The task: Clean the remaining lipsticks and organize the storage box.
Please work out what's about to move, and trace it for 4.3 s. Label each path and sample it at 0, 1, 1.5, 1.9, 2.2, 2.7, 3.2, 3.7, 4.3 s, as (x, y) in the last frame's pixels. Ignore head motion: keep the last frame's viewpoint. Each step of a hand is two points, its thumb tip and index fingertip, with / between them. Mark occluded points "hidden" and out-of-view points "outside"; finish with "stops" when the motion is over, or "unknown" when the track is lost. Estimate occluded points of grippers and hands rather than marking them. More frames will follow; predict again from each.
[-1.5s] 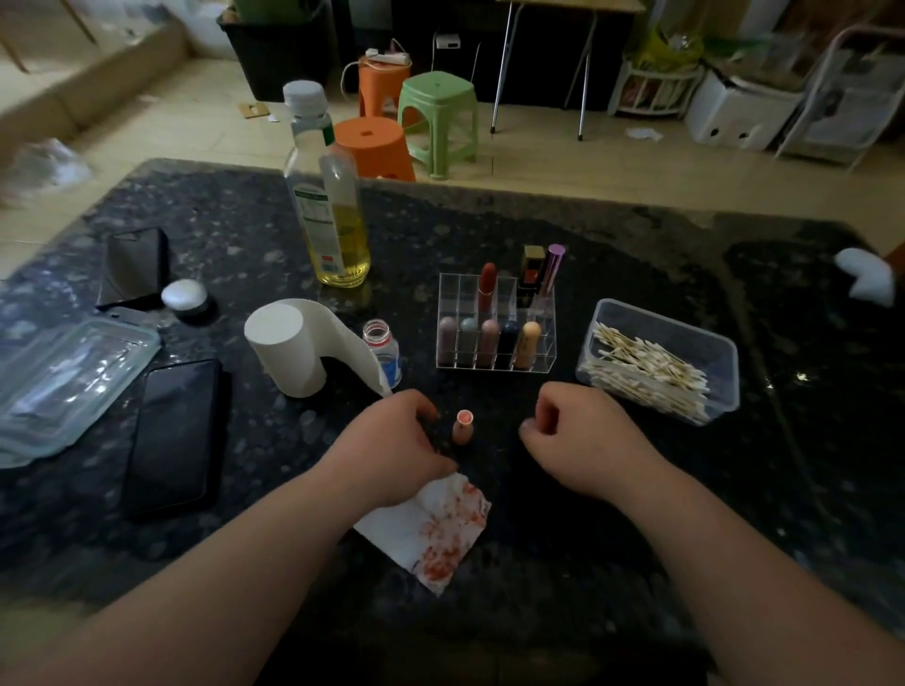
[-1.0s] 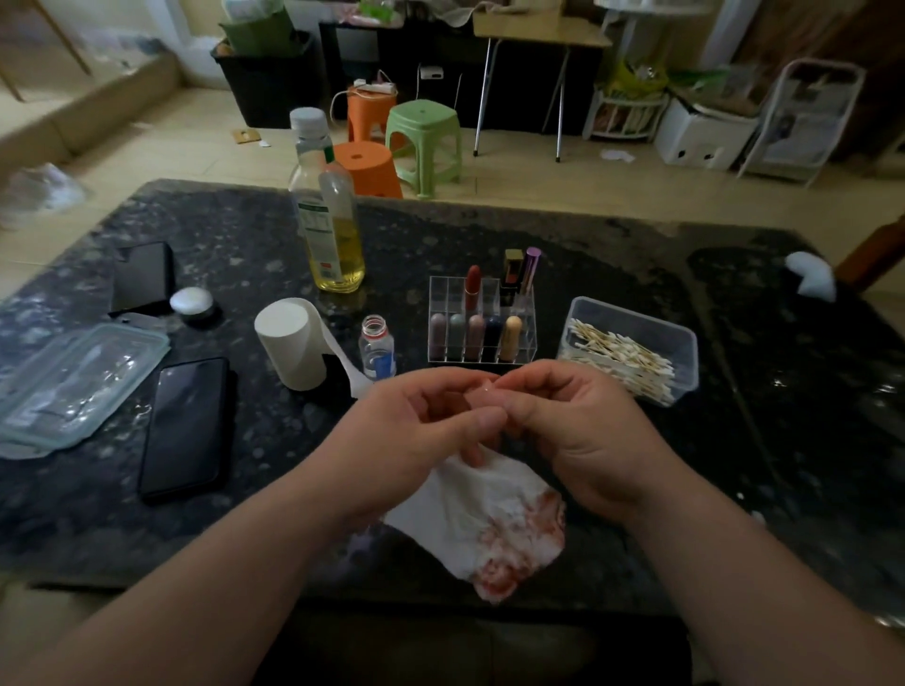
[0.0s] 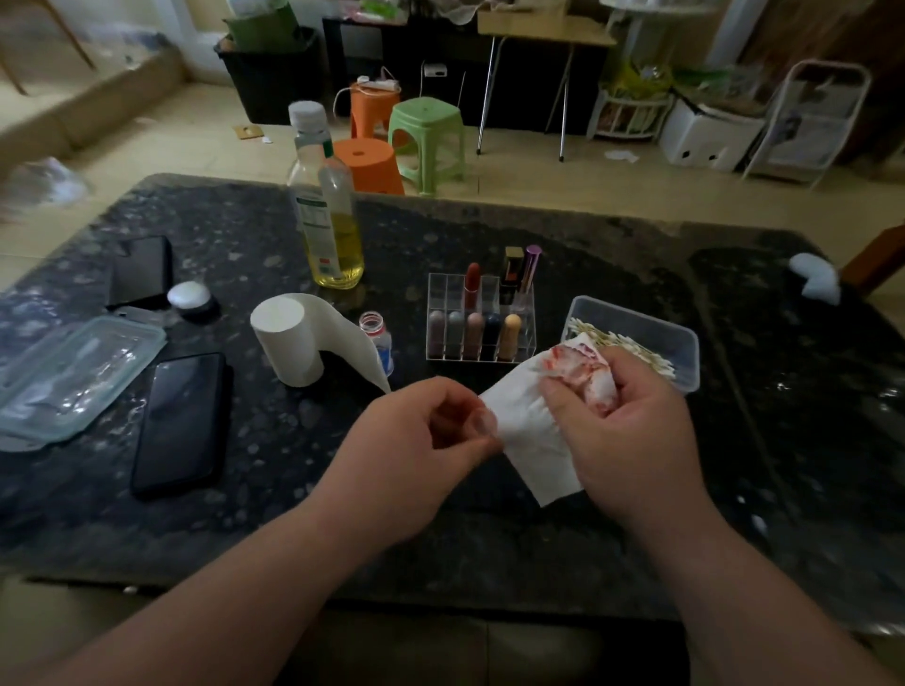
stained white tissue: (552, 410) (525, 458) (530, 464) (549, 425) (542, 423) (543, 437) (533, 474) (547, 480) (548, 484)
translucent pink lipstick cap: (484, 423) (491, 419) (485, 418) (500, 410) (498, 413) (505, 417) (503, 429) (500, 442) (499, 441)
left hand: (501, 444)/(494, 416) (499, 402)/(499, 448) (493, 440)/(503, 398) (503, 371)/(490, 478) (505, 390)/(498, 447) (508, 398)/(504, 447) (512, 423)/(509, 468) (520, 450)/(511, 446) (510, 463)/(500, 442)
right hand: (545, 378)/(551, 374) (507, 440)/(505, 373) (512, 440)/(505, 401) (514, 435)/(527, 403) (504, 441)/(515, 405) (509, 439)/(523, 406) (503, 459)/(505, 430) (523, 444)/(520, 419) (531, 453)/(511, 424)

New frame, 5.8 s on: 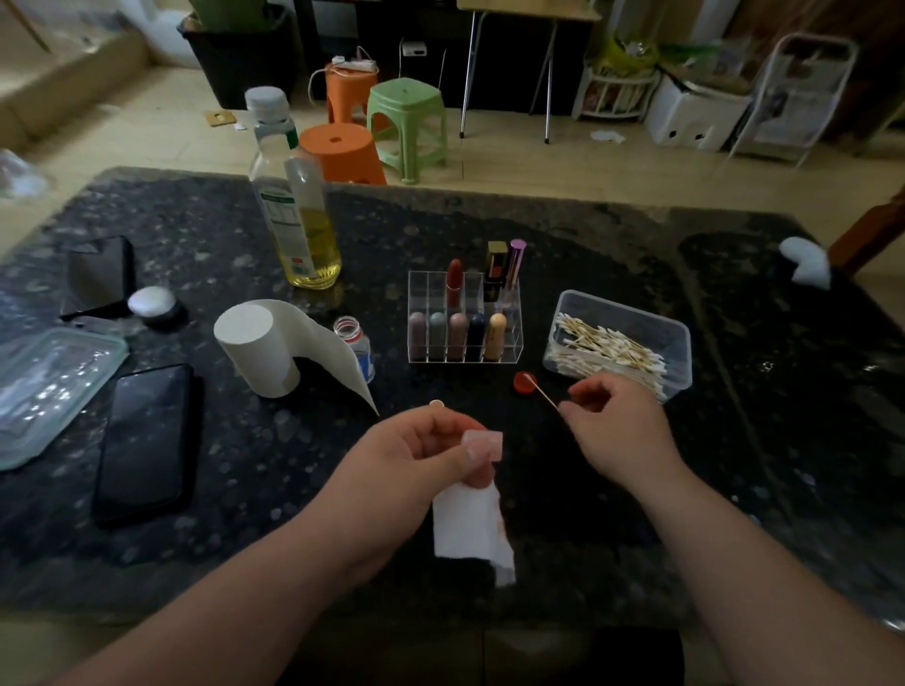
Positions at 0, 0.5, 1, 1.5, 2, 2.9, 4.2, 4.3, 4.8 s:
stained white tissue: (472, 528) (444, 532) (444, 535) (452, 519) (453, 513) (456, 495) (461, 498) (461, 501) (470, 505)
translucent pink lipstick cap: (484, 446) (462, 445) (467, 450) (455, 426) (456, 432) (450, 410) (473, 428) (477, 431) (483, 438)
wooden cotton swab: (544, 395) (538, 381) (538, 385) (539, 383) (543, 380) (533, 362) (517, 430) (522, 422) (523, 432)
left hand: (485, 448)/(492, 438) (453, 438)/(468, 438) (460, 442)/(472, 441) (450, 408)/(465, 439) (454, 428)/(466, 433) (445, 400)/(466, 419) (469, 438)/(480, 412) (472, 444)/(484, 414) (479, 455)/(495, 421)
right hand: (559, 398)/(566, 382) (549, 395)/(547, 396) (552, 382)/(549, 388) (551, 378)/(548, 393) (556, 380)/(552, 386) (555, 371)/(552, 375) (544, 433)/(528, 433) (546, 427)/(532, 423) (546, 427)/(533, 434)

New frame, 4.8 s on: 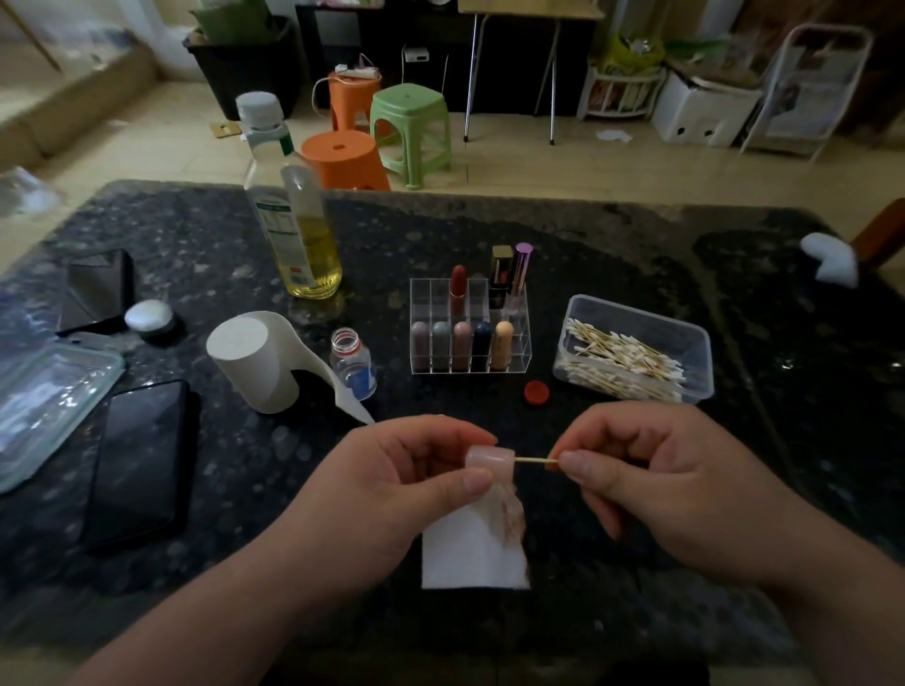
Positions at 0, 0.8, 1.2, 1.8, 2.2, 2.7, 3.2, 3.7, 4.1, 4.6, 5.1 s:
stained white tissue: (475, 540) (472, 530) (472, 533) (475, 547) (476, 544) (459, 524) (469, 568) (448, 572) (451, 577) (480, 514) (534, 499)
translucent pink lipstick cap: (489, 464) (483, 455) (486, 459) (495, 471) (495, 469) (474, 443) (490, 481) (468, 484) (474, 488) (469, 435) (504, 472)
wooden cotton swab: (533, 460) (521, 476) (525, 461) (527, 483) (525, 485) (560, 409) (555, 403) (548, 402) stops
left hand: (484, 483)/(502, 444) (477, 482)/(491, 437) (477, 478)/(491, 439) (490, 492)/(505, 451) (489, 492)/(500, 449) (470, 461)/(475, 429) (499, 487)/(503, 475) (476, 492)/(478, 470) (483, 494)/(485, 478) (463, 455)/(471, 425) (517, 492)/(504, 459)
right hand: (558, 451)/(544, 460) (535, 468)/(530, 491) (549, 450)/(542, 476) (536, 470)/(529, 494) (537, 473)/(532, 499) (596, 410)/(587, 434) (561, 411)/(558, 418) (552, 411)/(552, 413) (551, 413)/(557, 404) (516, 404)/(466, 462) (527, 441)/(496, 421)

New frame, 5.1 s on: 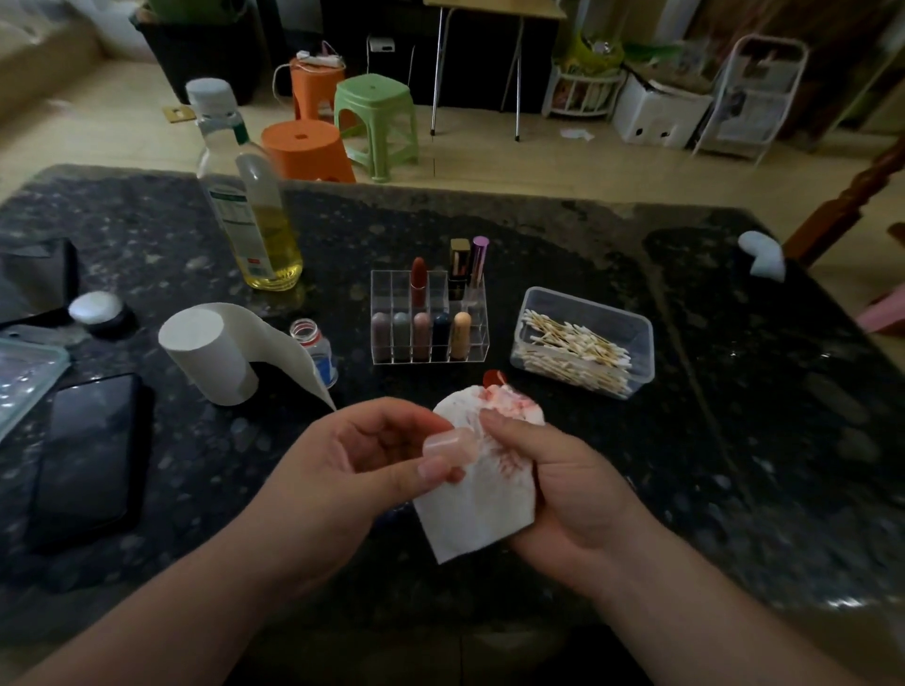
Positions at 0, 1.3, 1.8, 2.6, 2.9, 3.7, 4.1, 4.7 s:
stained white tissue: (482, 474) (469, 474) (471, 455) (475, 469) (458, 461) (468, 464) (467, 450) (464, 446)
translucent pink lipstick cap: (451, 448) (414, 440) (420, 457) (424, 448) (410, 456) (421, 475) (427, 462) (426, 453)
left hand: (462, 465)/(452, 436) (419, 454)/(432, 418) (433, 417)/(447, 484) (436, 476)/(434, 418) (423, 401)/(431, 510) (434, 438)/(445, 504) (443, 465)/(431, 462) (437, 426)/(440, 508)
right hand: (475, 420)/(448, 404) (449, 474)/(435, 428) (435, 476)/(431, 455) (466, 480)/(444, 420) (451, 508)/(436, 454) (450, 488)/(444, 465) (444, 475)/(446, 451) (445, 458)/(440, 439)

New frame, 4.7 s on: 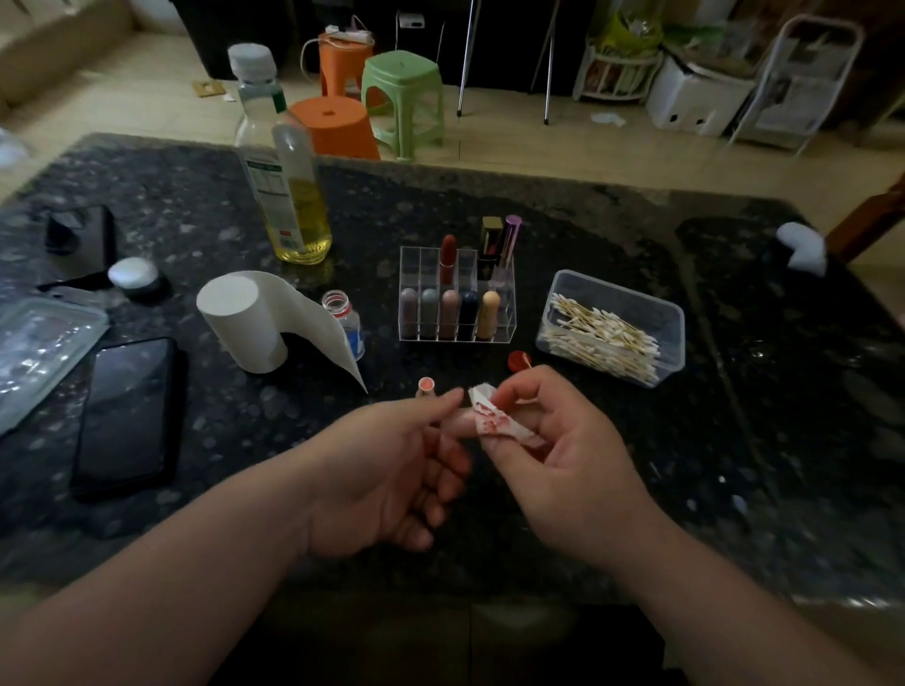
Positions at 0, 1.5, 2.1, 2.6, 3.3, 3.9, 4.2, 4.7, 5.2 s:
stained white tissue: (498, 417) (513, 459) (493, 430) (542, 417) (541, 419) (543, 417) (573, 378) (556, 477) (565, 570)
translucent pink lipstick cap: (460, 423) hidden (462, 451) (449, 455) stops
pink lipstick tube: (426, 388) (426, 388) (426, 388) (426, 388) (426, 388) (427, 393) (474, 369) (495, 424) (521, 518)
left hand: (470, 398)/(471, 478) (484, 436)/(476, 457) (479, 458)/(482, 458) (467, 465)/(463, 432) (456, 442)/(429, 406) (440, 399)/(427, 399) (487, 395)/(486, 391) (505, 452)/(529, 438) (522, 543)/(545, 525)
right hand: (477, 429)/(475, 409) (482, 446)/(472, 418) (474, 434)/(474, 418) (531, 382)/(517, 374) (534, 379)/(516, 370) (538, 378)/(518, 373) (570, 346)/(570, 338) (631, 409)/(555, 430) (539, 491)/(511, 460)

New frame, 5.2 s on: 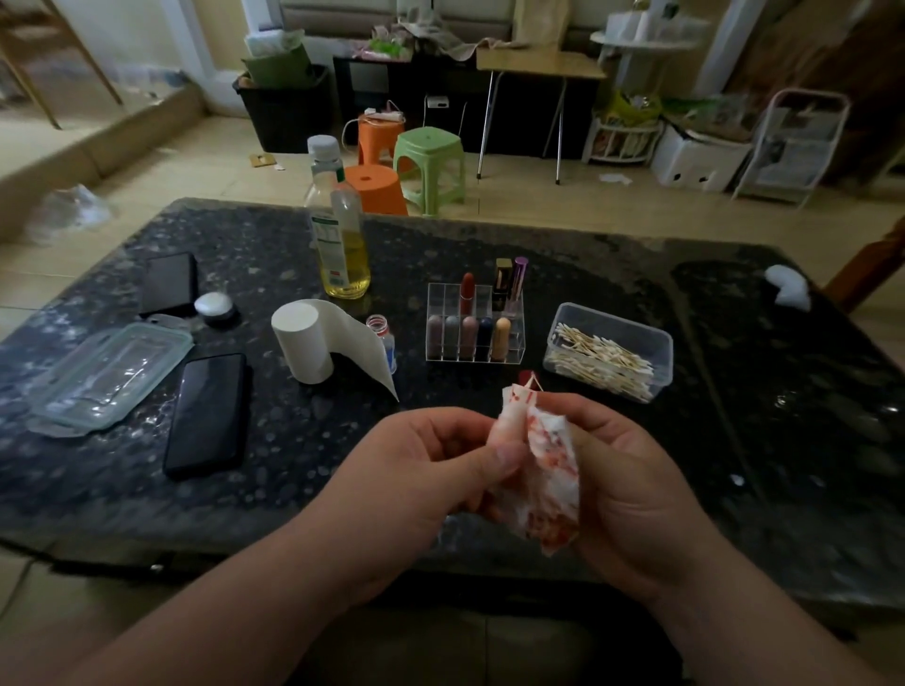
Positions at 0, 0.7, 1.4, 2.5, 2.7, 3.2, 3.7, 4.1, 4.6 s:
stained white tissue: (544, 474) (535, 494) (558, 484) (560, 493) (559, 489) (558, 498) (533, 508) (519, 493) (534, 489)
pink lipstick tube: (511, 421) (516, 440) (522, 455) (529, 426) (536, 423) (535, 425) (532, 438) (524, 435) (538, 425)
left hand: (514, 452)/(532, 451) (514, 478)/(541, 475) (525, 493)/(563, 522) (532, 470)/(536, 498) (535, 470)/(556, 509) (526, 465)/(556, 504) (528, 505)/(524, 493) (532, 490)/(507, 476) (526, 485)/(532, 467)
right hand: (526, 420)/(509, 404) (523, 449)/(495, 435) (517, 464)/(503, 471) (523, 434)/(503, 427) (535, 431)/(507, 428) (531, 455)/(511, 441) (518, 470)/(505, 439) (522, 449)/(510, 427) (534, 444)/(525, 429)

